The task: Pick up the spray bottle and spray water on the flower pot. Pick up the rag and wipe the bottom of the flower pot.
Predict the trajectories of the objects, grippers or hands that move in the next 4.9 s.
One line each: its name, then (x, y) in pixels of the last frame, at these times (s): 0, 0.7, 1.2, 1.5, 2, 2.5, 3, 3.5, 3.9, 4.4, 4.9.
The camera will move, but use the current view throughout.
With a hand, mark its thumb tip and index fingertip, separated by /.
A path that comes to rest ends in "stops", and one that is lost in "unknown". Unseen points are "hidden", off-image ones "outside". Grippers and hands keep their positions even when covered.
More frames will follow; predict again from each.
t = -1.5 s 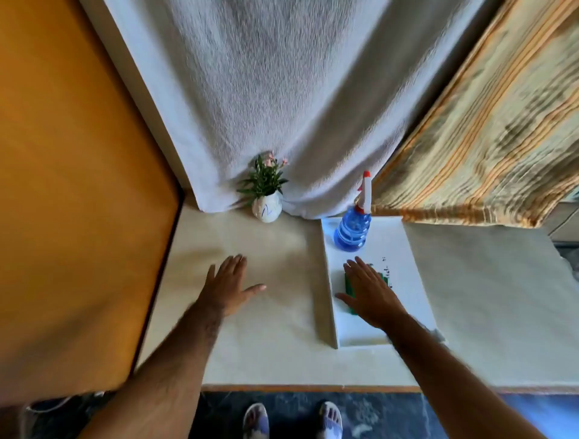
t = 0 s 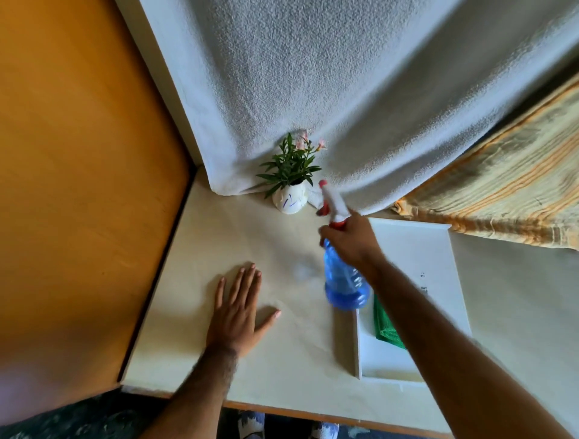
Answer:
blue spray bottle: (342, 262) (318, 274) (348, 242) (398, 225) (398, 230) (405, 228) stops
green rag: (387, 326) (387, 326) (387, 326) (387, 326) (387, 326) (396, 312) (396, 303) (286, 224) (281, 207) (279, 222) (294, 204)
right hand: (325, 234)/(320, 219) (287, 225)/(300, 236) (345, 210)/(343, 199) (403, 192)/(412, 179) (392, 202)/(414, 193) (372, 337)/(392, 301) (400, 330)/(391, 297) (293, 234)/(281, 221) (283, 216)/(275, 208) (284, 231)/(275, 223) (296, 217)/(287, 206)

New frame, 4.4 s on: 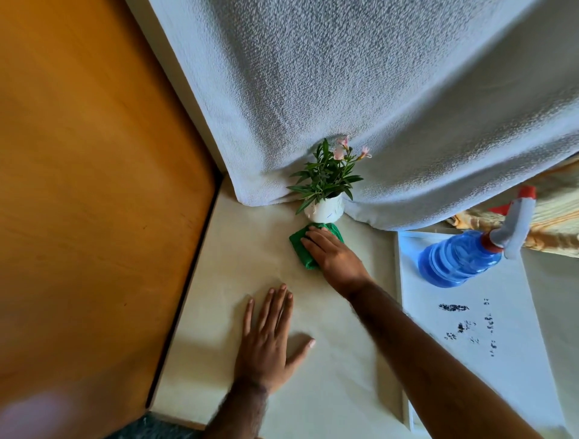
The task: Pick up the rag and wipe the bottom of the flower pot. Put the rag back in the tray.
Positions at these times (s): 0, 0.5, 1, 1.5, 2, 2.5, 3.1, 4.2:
green rag: (314, 244) (339, 227) (338, 233) (330, 232) (329, 241) (324, 231) (320, 243) (495, 416)
right hand: (318, 250)/(307, 239) (333, 236)/(322, 222) (329, 242)/(321, 229) (324, 235)/(312, 223) (328, 249)/(313, 233) (319, 235)/(302, 224) (330, 254)/(307, 230) (443, 374)/(450, 323)

